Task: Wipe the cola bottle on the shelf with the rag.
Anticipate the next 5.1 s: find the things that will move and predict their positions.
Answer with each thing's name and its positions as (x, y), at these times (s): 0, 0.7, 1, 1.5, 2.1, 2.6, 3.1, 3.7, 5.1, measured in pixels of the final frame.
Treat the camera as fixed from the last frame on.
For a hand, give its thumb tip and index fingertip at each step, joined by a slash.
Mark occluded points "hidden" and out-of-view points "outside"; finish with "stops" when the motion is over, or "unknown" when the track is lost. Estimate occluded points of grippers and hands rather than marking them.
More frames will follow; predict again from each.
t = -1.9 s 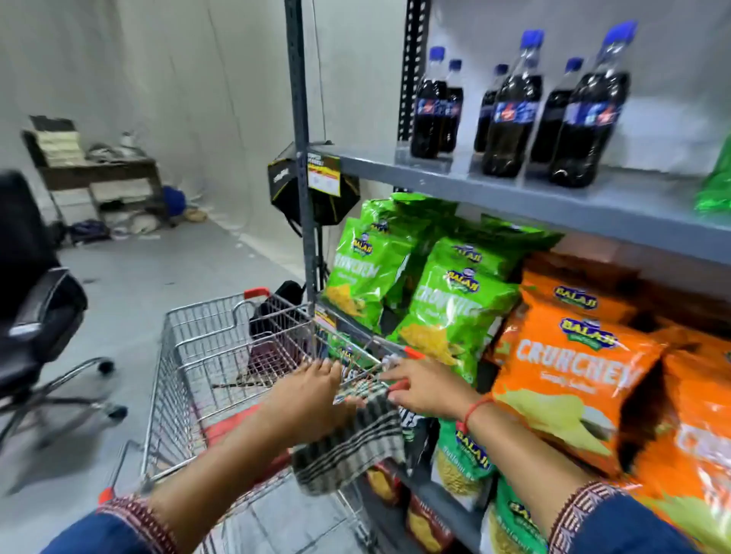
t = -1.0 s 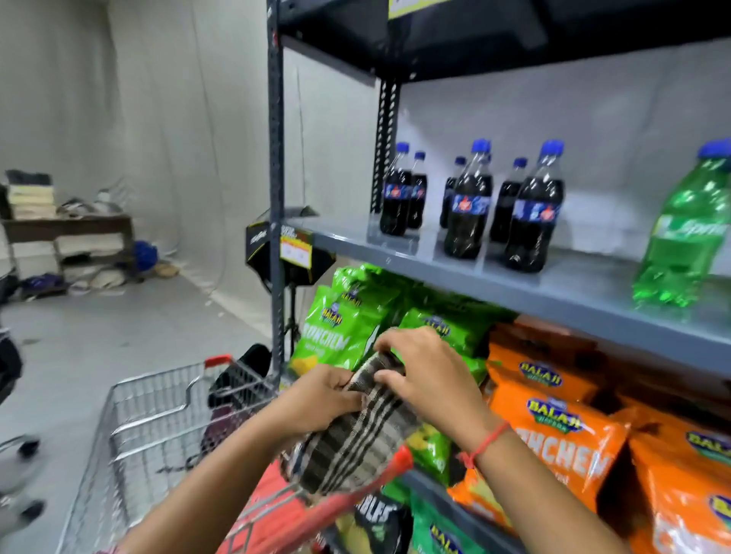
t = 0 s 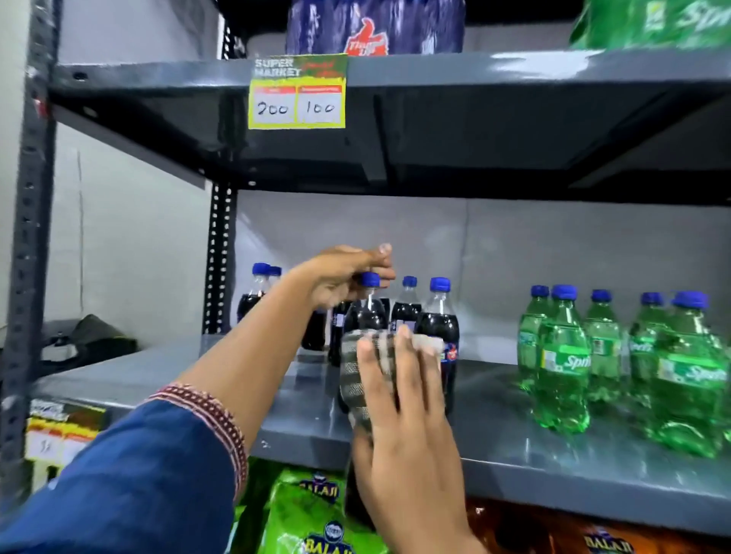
checkered rag: (377, 394) (377, 370) (378, 368) (377, 370) (370, 379) (365, 380) (364, 375) (430, 410) (432, 378)
left hand: (389, 251)/(390, 269) (388, 267)/(393, 279) (389, 267)/(394, 280) (388, 268)/(395, 283) (388, 270)/(393, 284) (388, 268)/(395, 284) (387, 270)/(394, 284) (384, 266)/(388, 273) (453, 279)/(458, 284)
right hand: (359, 415)/(370, 337) (343, 355)/(332, 299) (359, 350)/(349, 292) (356, 349)/(342, 293) (337, 366)/(323, 338) (340, 386)/(324, 334) (342, 386)/(325, 335) (444, 399)/(396, 387) (426, 387)/(408, 335)

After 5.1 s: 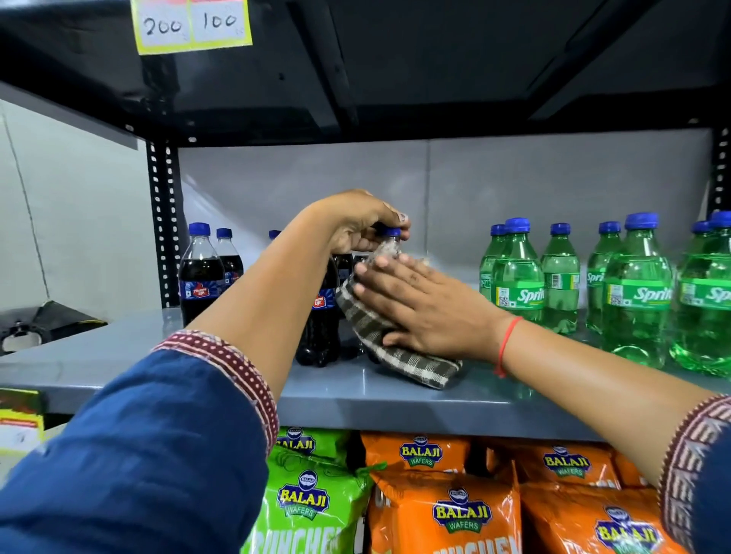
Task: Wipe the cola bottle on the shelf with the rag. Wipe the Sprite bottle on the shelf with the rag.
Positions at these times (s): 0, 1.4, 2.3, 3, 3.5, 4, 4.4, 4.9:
checkered rag: (386, 326) (391, 326) (503, 334) (513, 324) (516, 320) (511, 341) (562, 341) (413, 412)
left hand: (404, 222)/(410, 227) (402, 225)/(412, 232) (476, 160)/(468, 173) (532, 214)/(537, 228) (538, 213)/(542, 226) (537, 211)/(541, 224) (573, 185)/(521, 225) (382, 380)/(388, 361)
right hand: (379, 335)/(360, 284) (387, 333)/(358, 311) (542, 322)/(483, 315) (518, 336)/(494, 285) (524, 330)/(496, 279) (553, 337)/(508, 336) (601, 347)/(552, 304) (429, 426)/(439, 391)

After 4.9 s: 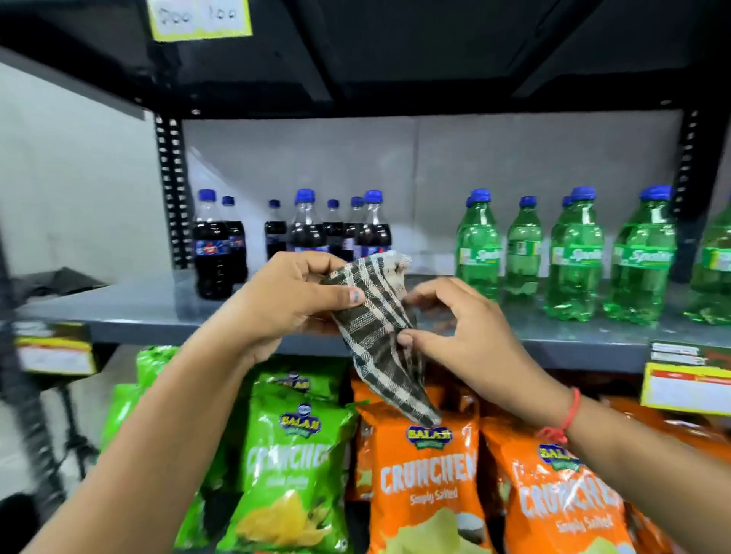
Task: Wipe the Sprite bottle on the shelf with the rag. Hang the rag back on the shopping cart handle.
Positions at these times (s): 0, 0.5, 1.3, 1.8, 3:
checkered rag: (379, 329) (224, 545) outside outside outside
left hand: (355, 304)/(360, 290) outside/(130, 549) outside outside outside
right hand: (393, 342)/(401, 317) outside/(290, 535) outside outside outside

